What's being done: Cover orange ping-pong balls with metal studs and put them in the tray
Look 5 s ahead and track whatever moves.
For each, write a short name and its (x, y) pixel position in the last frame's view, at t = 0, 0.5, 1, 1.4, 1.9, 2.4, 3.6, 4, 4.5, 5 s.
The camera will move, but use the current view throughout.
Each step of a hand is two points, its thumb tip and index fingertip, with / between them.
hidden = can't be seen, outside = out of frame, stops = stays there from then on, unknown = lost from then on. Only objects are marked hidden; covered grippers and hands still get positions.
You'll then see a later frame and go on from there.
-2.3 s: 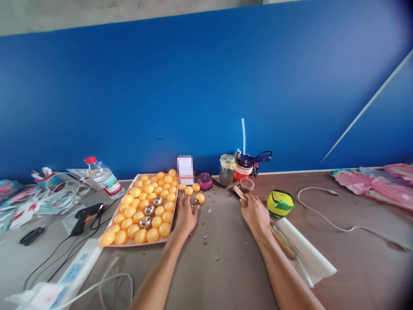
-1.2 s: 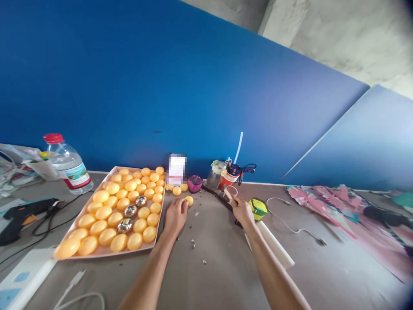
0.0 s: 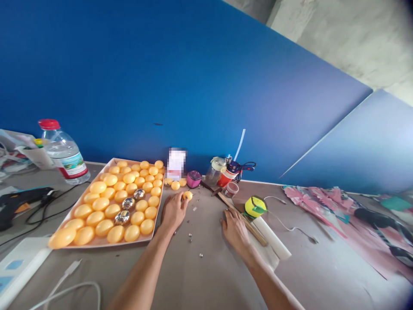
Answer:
orange ping-pong ball: (188, 195) (187, 196) (187, 196) (183, 200) (185, 196) (185, 209) (177, 196) (183, 197) (181, 196) (188, 198)
right hand: (224, 219)/(223, 212) (214, 212)/(209, 206) (197, 194)/(196, 184) (194, 201)/(188, 195) (189, 197)/(184, 193) (200, 196)/(196, 194) (192, 213)/(188, 208) (192, 214)/(188, 210) (196, 207)/(193, 208) (196, 203)/(195, 203)

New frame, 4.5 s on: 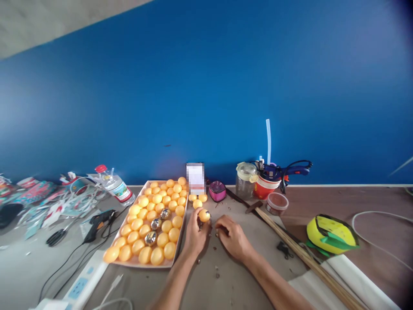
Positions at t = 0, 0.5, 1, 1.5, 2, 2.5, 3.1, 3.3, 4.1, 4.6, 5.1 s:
orange ping-pong ball: (204, 215) (210, 219) (211, 220) (213, 220) (213, 221) (214, 222) (215, 225) (214, 225) (205, 216) stops
left hand: (207, 221)/(203, 210) (210, 225)/(212, 212) (212, 227)/(212, 213) (213, 228)/(214, 214) (212, 228)/(214, 214) (212, 229)/(216, 215) (213, 230)/(217, 219) (212, 229)/(216, 218) (207, 221)/(204, 209) (208, 222)/(205, 210) (209, 223)/(207, 210)
right hand: (221, 230)/(216, 232) (219, 226)/(218, 226) (220, 224)/(219, 223) (220, 222)/(220, 223) (220, 224)/(221, 224) (221, 226)/(221, 224) (221, 228)/(222, 228) (221, 228)/(222, 229) (221, 238)/(218, 230) (222, 229)/(219, 235) (225, 223)/(221, 225)

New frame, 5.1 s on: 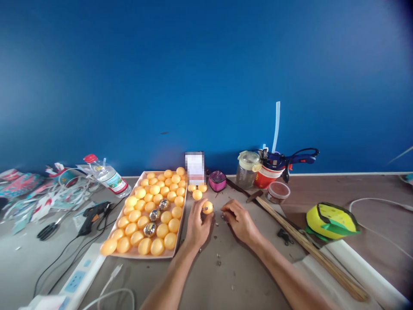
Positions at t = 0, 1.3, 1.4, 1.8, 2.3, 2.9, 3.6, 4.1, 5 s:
left hand: (209, 212)/(208, 200) (213, 215)/(211, 204) (212, 215)/(209, 204) (210, 214)/(211, 201) (212, 214)/(207, 199) (212, 215)/(212, 201) (215, 216)/(213, 204) stops

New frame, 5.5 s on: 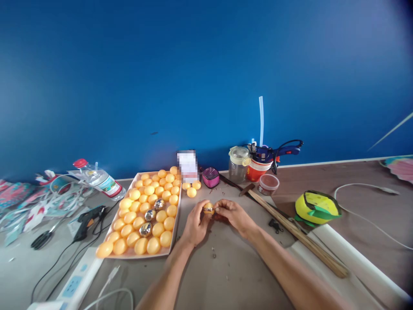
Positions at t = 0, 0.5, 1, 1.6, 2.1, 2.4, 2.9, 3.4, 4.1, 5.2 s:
small metal stud: hidden hidden hidden hidden hidden (213, 216) (217, 205) (217, 203) (213, 206) (212, 209)
left hand: (210, 213)/(209, 203) (210, 215)/(210, 204) (211, 216)/(211, 206) (204, 209)/(202, 199) (205, 209)/(203, 199) (204, 208)/(203, 199) (207, 210)/(206, 200) (207, 212)/(205, 200) (209, 213)/(207, 202) (210, 215)/(210, 204)
right hand: (213, 209)/(215, 210) (215, 211)/(216, 211) (213, 211)/(216, 210) (213, 223)/(212, 220) (214, 222)/(213, 222) (216, 216)/(213, 220) (217, 205)/(218, 209) (218, 201)/(218, 206) (215, 207)/(214, 206) (214, 209)/(212, 210)

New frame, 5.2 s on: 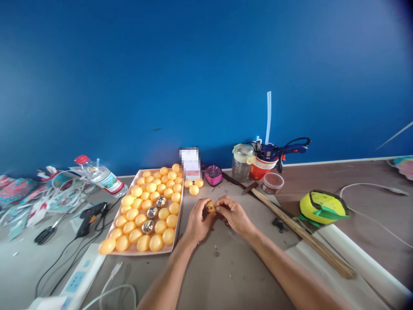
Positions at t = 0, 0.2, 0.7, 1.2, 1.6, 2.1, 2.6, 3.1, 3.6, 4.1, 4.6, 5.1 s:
small metal stud: hidden hidden hidden hidden hidden hidden hidden hidden hidden hidden (211, 231) (218, 205)
left hand: (213, 213)/(213, 202) (213, 213)/(213, 202) (214, 213)/(213, 202) (213, 213)/(214, 203) (214, 214)/(216, 207) (210, 210)/(208, 199) (209, 208)/(206, 197) (206, 206)/(204, 196) (207, 206)/(205, 196) (207, 206)/(205, 196) (208, 207)/(205, 197) (210, 209)/(209, 198)
right hand: (217, 207)/(215, 209) (217, 207)/(216, 209) (217, 208)/(216, 210) (218, 208)/(216, 211) (217, 208)/(219, 210) (216, 211)/(216, 209) (218, 211)/(216, 204) (210, 222)/(210, 219) (210, 223)/(210, 223) (207, 235)/(208, 229) (211, 234)/(212, 230) (219, 206)/(218, 209)

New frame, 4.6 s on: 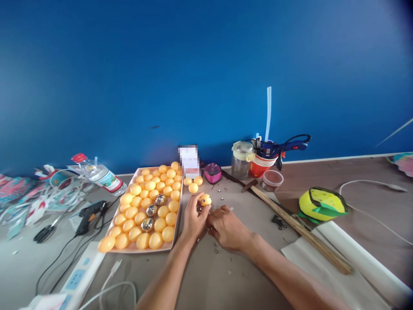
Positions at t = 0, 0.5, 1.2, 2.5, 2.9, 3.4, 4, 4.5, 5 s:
small metal stud: (210, 228) (217, 203) (215, 204) (219, 199) (217, 202) (216, 202) (216, 204) stops
left hand: (207, 205)/(204, 195) (209, 207)/(208, 196) (211, 210)/(212, 197) stops
right hand: (210, 232)/(211, 227) (218, 203)/(217, 207) (217, 202)/(216, 206) (220, 197)/(220, 202) (218, 201)/(217, 202) (218, 203)/(217, 201) (217, 204)/(217, 205) (216, 204)/(216, 206) (216, 206)/(216, 208)

